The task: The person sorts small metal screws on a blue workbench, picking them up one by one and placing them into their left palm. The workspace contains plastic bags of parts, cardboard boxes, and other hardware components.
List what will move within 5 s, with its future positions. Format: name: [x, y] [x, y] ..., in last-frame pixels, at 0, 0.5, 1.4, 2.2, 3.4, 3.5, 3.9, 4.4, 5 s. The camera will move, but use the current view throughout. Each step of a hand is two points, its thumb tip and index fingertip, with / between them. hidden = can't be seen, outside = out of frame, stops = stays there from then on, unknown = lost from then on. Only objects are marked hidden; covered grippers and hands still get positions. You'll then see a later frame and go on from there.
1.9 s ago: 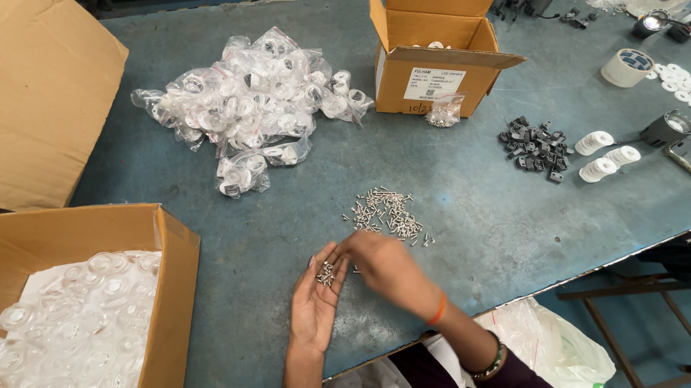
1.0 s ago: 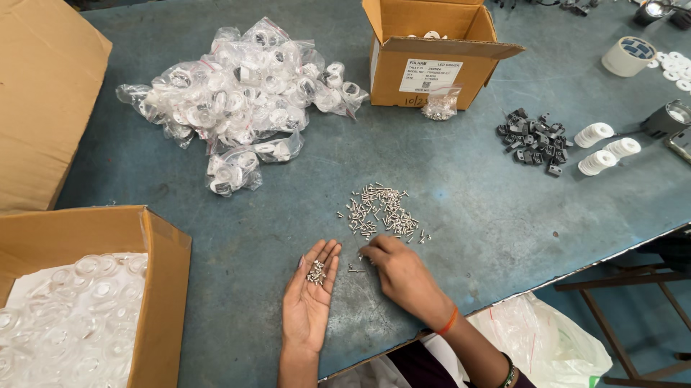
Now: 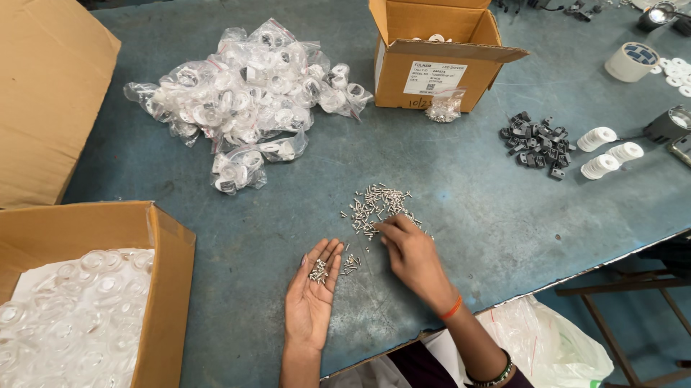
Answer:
right hand: [384, 238]/[376, 224] [408, 251]/[392, 240] [378, 250]/[375, 248] [393, 241]/[390, 231] [372, 273]/[371, 250] [379, 274]/[380, 246] [348, 263]/[346, 244] [364, 225]/[354, 220] [346, 219]/[345, 218]

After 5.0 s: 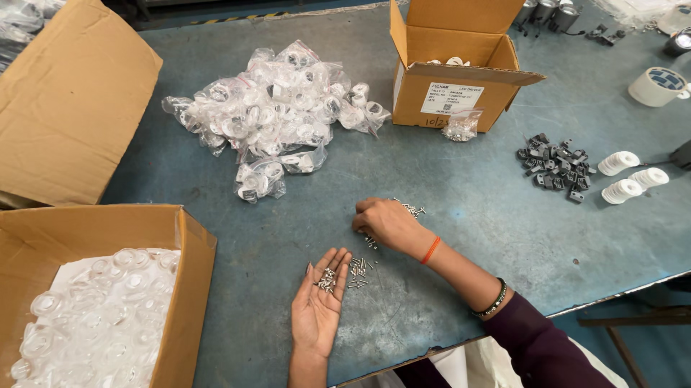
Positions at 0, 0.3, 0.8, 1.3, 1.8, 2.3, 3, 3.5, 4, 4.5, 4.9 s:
left hand: [307, 267]/[334, 253] [311, 265]/[336, 251] [313, 265]/[339, 251] [314, 265]/[340, 251] [314, 264]/[340, 250] [314, 264]/[339, 251] [314, 265]/[339, 252] [313, 265]/[338, 251] [320, 265]/[348, 256] stops
right hand: [360, 231]/[359, 230] [373, 223]/[371, 218] [377, 228]/[370, 226] [388, 214]/[381, 212] [374, 233]/[371, 229] [381, 243]/[375, 241] [390, 222]/[385, 220] [387, 236]/[382, 233] [348, 283]/[338, 274] [404, 220]/[396, 218] [390, 227]/[386, 224]

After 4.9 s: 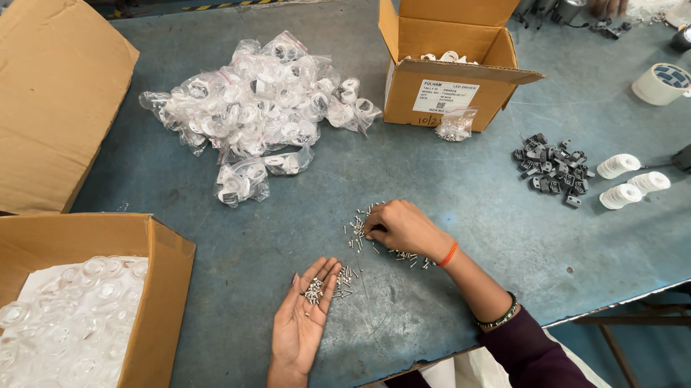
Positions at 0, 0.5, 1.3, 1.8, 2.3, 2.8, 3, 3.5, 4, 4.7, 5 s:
right hand: [372, 235]/[369, 232] [379, 227]/[376, 220] [449, 263]/[437, 258] [447, 259]/[427, 250] [441, 251]/[436, 244] [429, 250]/[427, 243] [428, 249]/[424, 243] [431, 248]/[428, 242] [444, 248]/[436, 245] [426, 258]/[425, 251] [428, 256]/[423, 247]

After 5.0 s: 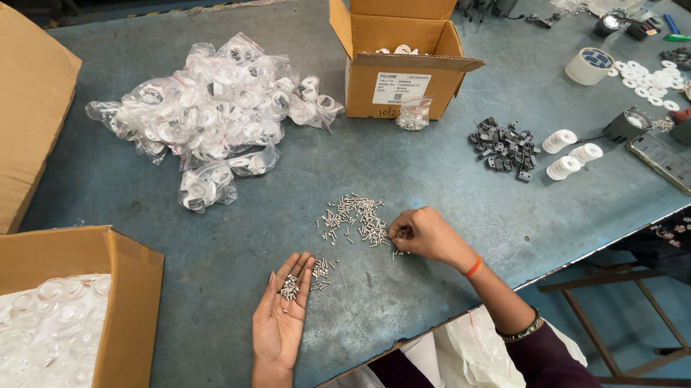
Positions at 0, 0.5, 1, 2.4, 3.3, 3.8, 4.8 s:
left hand: [270, 275]/[296, 258] [269, 275]/[295, 259] [268, 278]/[295, 261] [270, 281]/[297, 264] [272, 275]/[298, 259] [269, 282]/[294, 265] [304, 260]/[315, 253]
right hand: [398, 241]/[393, 233] [402, 216]/[395, 215] [382, 218]/[379, 218] [389, 230]/[386, 228] [393, 219]/[388, 216] [379, 222]/[372, 220] [361, 238]/[354, 233]

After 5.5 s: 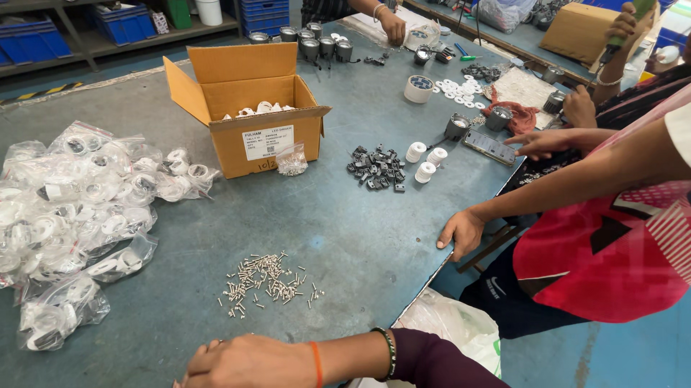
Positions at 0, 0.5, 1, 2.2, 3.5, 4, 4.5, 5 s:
handful of small metal screws: [204, 381] [205, 382] outside outside hidden outside stops
left hand: [190, 347]/[223, 326] [175, 375]/[206, 351] [180, 385]/[208, 352] outside/[204, 356] unknown
right hand: outside/[208, 381] [272, 313]/[269, 308] [305, 269]/[301, 267] [282, 290]/[283, 287] [287, 291]/[281, 289] [295, 262]/[292, 265] [308, 276]/[306, 276] [292, 267]/[287, 265]

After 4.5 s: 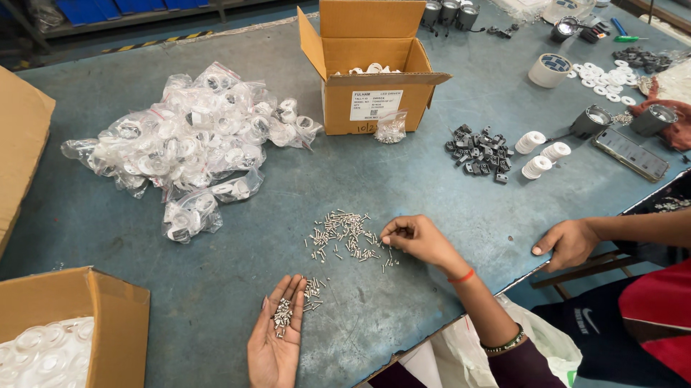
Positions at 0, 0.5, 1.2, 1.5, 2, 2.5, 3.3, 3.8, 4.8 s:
right hand: [386, 241]/[384, 240] [374, 227]/[370, 224] [373, 225]/[366, 221] [367, 223]/[365, 219] [365, 224]/[363, 220] [372, 225]/[364, 224] [362, 243]/[359, 240] [320, 283]/[313, 281] [369, 223]/[362, 221]

